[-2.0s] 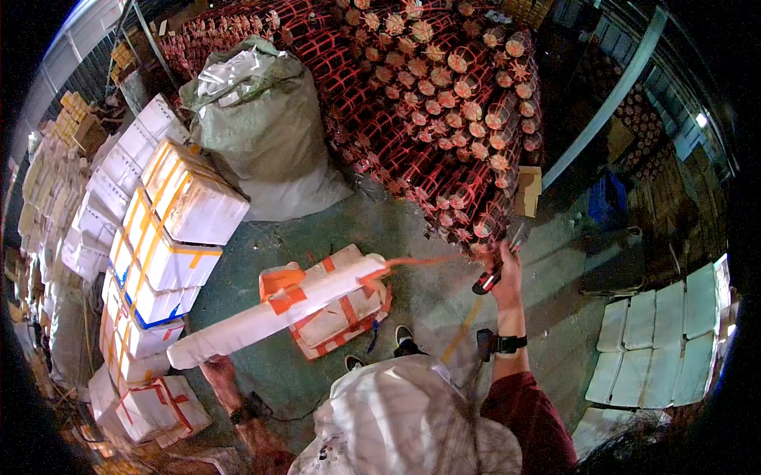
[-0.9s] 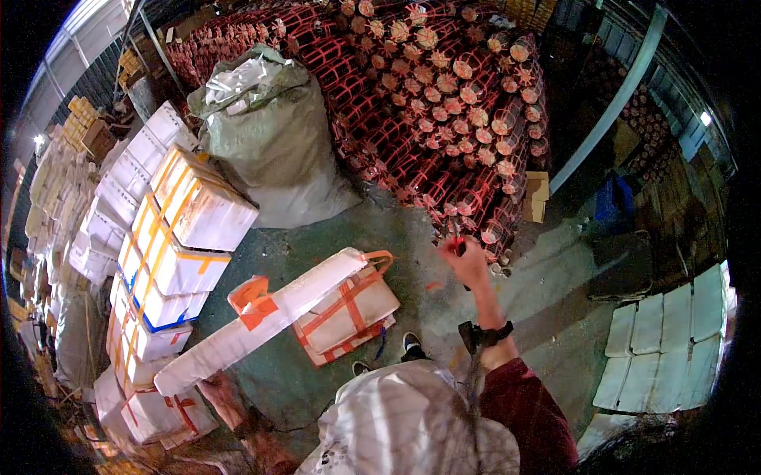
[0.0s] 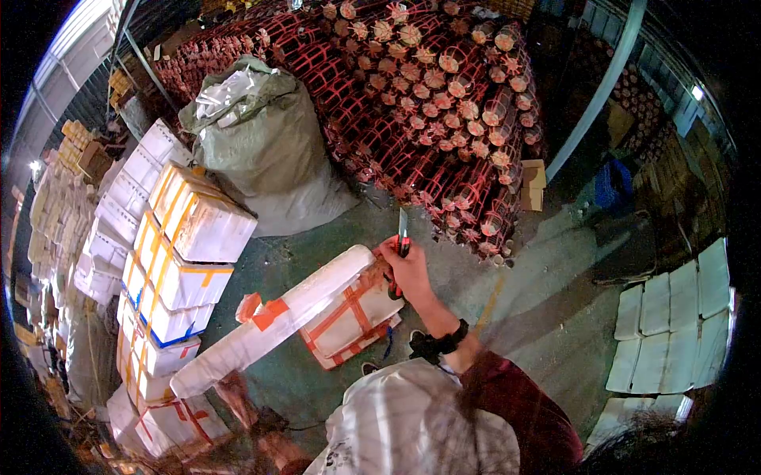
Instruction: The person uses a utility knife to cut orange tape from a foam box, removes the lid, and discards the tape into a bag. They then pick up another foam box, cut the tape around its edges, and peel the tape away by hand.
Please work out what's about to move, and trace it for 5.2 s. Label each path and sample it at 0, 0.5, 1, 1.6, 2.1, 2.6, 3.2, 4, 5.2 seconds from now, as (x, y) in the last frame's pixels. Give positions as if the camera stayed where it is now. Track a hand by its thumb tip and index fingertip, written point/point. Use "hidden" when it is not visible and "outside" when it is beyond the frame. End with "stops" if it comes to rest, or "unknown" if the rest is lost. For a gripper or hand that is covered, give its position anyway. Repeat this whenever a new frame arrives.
red and black utility knife: (401, 247) (381, 250) (362, 278) (501, 251) (517, 240) (391, 319) (360, 326) (450, 179) (477, 252)
white foam lid with pale cross marks: (274, 321) (270, 317) (330, 310) (405, 300) (362, 321) (339, 319) (353, 327) (374, 266) (284, 313)
orange tape strips: (262, 311) (236, 321) (402, 267) (434, 266) (422, 301) (349, 294) (364, 303) (404, 226) (437, 263)
left hand: (214, 369)/(217, 375) (236, 365)/(234, 368) (314, 351)/(301, 350) (325, 329)/(311, 311) (310, 352)/(312, 338) (298, 363)/(306, 342) (330, 351)/(313, 335) (316, 316)/(303, 298) (253, 388)/(239, 375)
right hand: (383, 243)/(382, 248) (354, 258)/(353, 245) (338, 290)/(346, 282) (483, 254)/(490, 251) (501, 251)/(506, 246) (391, 331)/(390, 308) (372, 333)/(365, 318) (450, 186)/(458, 184) (465, 259)/(471, 254)

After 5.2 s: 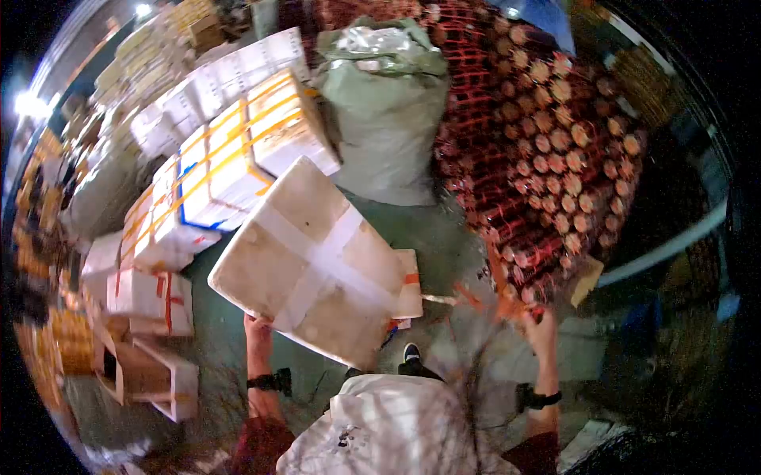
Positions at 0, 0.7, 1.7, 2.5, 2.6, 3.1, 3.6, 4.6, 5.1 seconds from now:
red and black utility knife: (535, 312) (333, 407) outside hidden hidden hidden hidden hidden hidden
white foam lid with pale cross marks: (319, 261) (288, 468) outside outside stops
orange tape strips: (499, 303) (356, 400) outside hidden hidden hidden hidden hidden outside
left hand: (268, 318)/(260, 298) outside outside unknown
right hand: (524, 313)/(529, 311) (334, 416)/(331, 409) outside unknown

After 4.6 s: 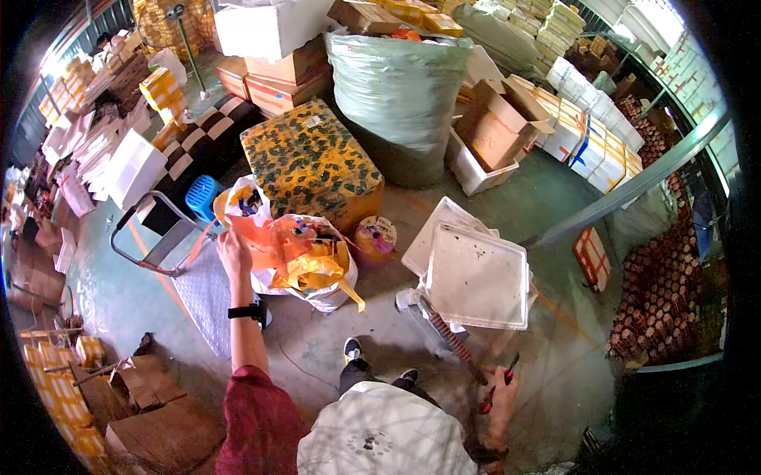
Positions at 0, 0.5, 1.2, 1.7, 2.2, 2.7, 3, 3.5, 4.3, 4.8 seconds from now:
red and black utility knife: (501, 382) (495, 391) (493, 390) (488, 403) outside (543, 447) (571, 426) (605, 396) (634, 302) (632, 299)
orange tape strips: (264, 241) (283, 247) (294, 238) (292, 245) (292, 245) (292, 245) hidden hidden hidden hidden
left hand: (239, 230)/(238, 229) (306, 250)/(302, 254) (296, 232)/(293, 234) (388, 348)/(387, 342) (510, 397)/(507, 396) (671, 407)/(665, 415) (692, 376)/(689, 389) (656, 323)/(652, 323) (612, 279)/(611, 281) (599, 277)/(598, 277)
right hand: (500, 369)/(495, 372) (493, 378)/(484, 384) (489, 381)/(487, 385) (489, 395)/(477, 395) (481, 474)/outside (537, 456)/(531, 460) (564, 445)/(561, 448) (606, 391)/(605, 394) (634, 299)/(632, 301) (632, 297)/(631, 298)

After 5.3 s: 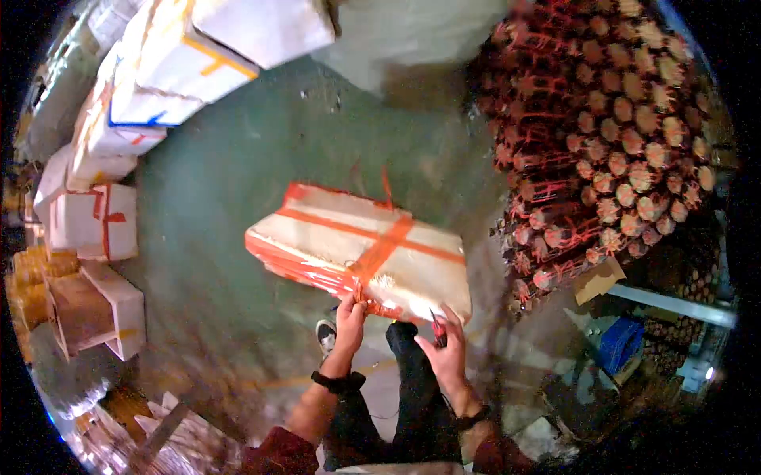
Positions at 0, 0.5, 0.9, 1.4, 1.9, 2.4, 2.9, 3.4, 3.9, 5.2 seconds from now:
red and black utility knife: (439, 331) (443, 429) outside outside outside outside outside outside outside outside
stained white foam lid: (363, 259) (293, 378) (315, 430) (326, 430) (315, 432) (325, 459) (323, 472) outside outside outside
tangled orange tape strips: (357, 261) (229, 364) (238, 419) (237, 413) (233, 412) (226, 424) (223, 427) (219, 445) (232, 454) (249, 442)
left hand: (362, 303)/(365, 296) (328, 427)/(320, 411) (288, 468)/(279, 455) (299, 472)/(299, 468) (303, 458)/(289, 452) outside outside outside outside outside
right hand: (419, 339)/(435, 318) (435, 440)/(456, 417) outside outside outside outside outside outside outside outside

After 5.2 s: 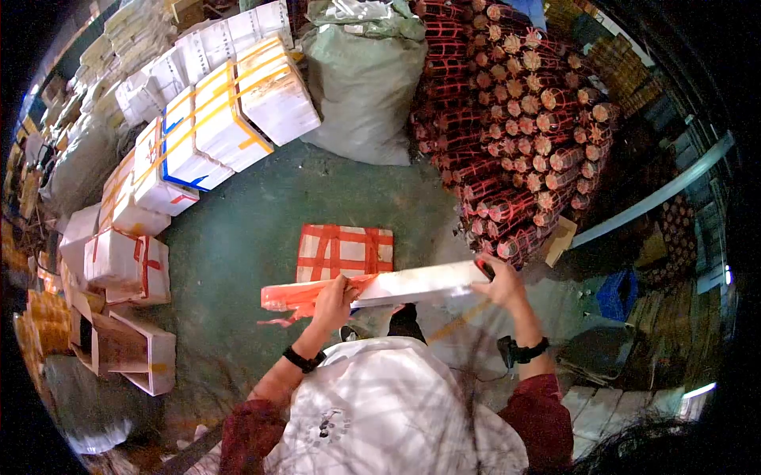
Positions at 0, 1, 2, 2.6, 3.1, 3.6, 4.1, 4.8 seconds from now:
red and black utility knife: (484, 268) (467, 236) (472, 246) (476, 252) (485, 249) (436, 250) (424, 258) (491, 257)
stained white foam lid: (378, 289) (399, 220) (412, 196) (416, 229) (423, 246) (401, 211) (412, 216) (406, 226)
tangled orange tape strips: (315, 294) (338, 268) (322, 232) (341, 244) (354, 255) (371, 239) (371, 244) (353, 231)
left hand: (355, 289)/(346, 287) (312, 252)/(314, 251) (302, 289)/(288, 289) (319, 277)/(320, 276) (333, 268)/(335, 262) (392, 263)/(382, 253) (374, 284)/(363, 277) (293, 249)/(298, 244)
right hand: (473, 286)/(479, 258) (448, 234)/(452, 243) (460, 235)/(479, 230) (475, 235)/(476, 239) (491, 231)/(483, 236) (409, 257)/(411, 255) (403, 254)/(405, 250) (486, 245)/(472, 235)

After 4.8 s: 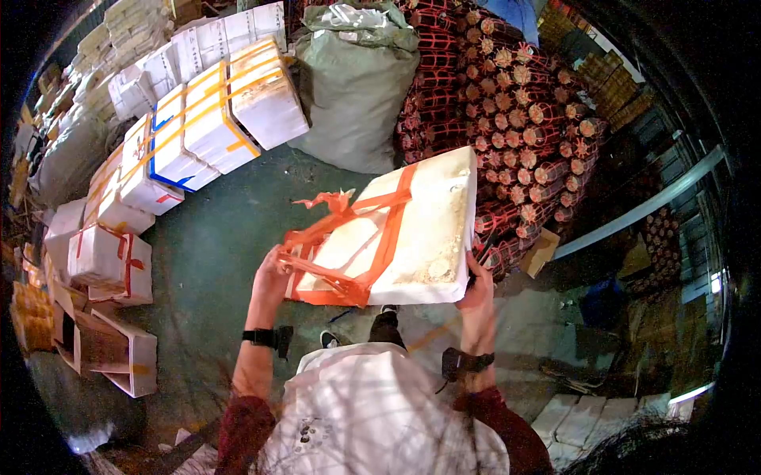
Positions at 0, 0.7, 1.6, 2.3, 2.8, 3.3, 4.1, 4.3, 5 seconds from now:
red and black utility knife: (476, 266) (471, 275) (438, 259) (397, 284) (418, 275) (431, 271) hidden hidden hidden
stained white foam lid: (392, 234) (403, 238) (394, 246) (369, 257) (388, 252) (394, 251) (393, 256) (394, 248) (395, 251)
tangled orange tape strips: (339, 237) (346, 246) (352, 274) (325, 267) (312, 267) (322, 270) (314, 241) (313, 229) (310, 239)
left hand: (279, 254)/(284, 249) (335, 281)/(331, 279) (340, 260)/(342, 254) (332, 258)/(329, 240) (283, 263)/(309, 257) (318, 289)/(327, 281) (260, 255)/(271, 249) (249, 253)/(257, 248) (265, 266)/(257, 250)
right hand: (471, 254)/(458, 244) (471, 257)/(456, 246) (415, 260)/(419, 266) (389, 270)/(384, 278) (412, 250)/(408, 255) (426, 247)/(418, 250) (496, 254)/(481, 242) (496, 250)/(483, 238) (497, 243)/(482, 233)

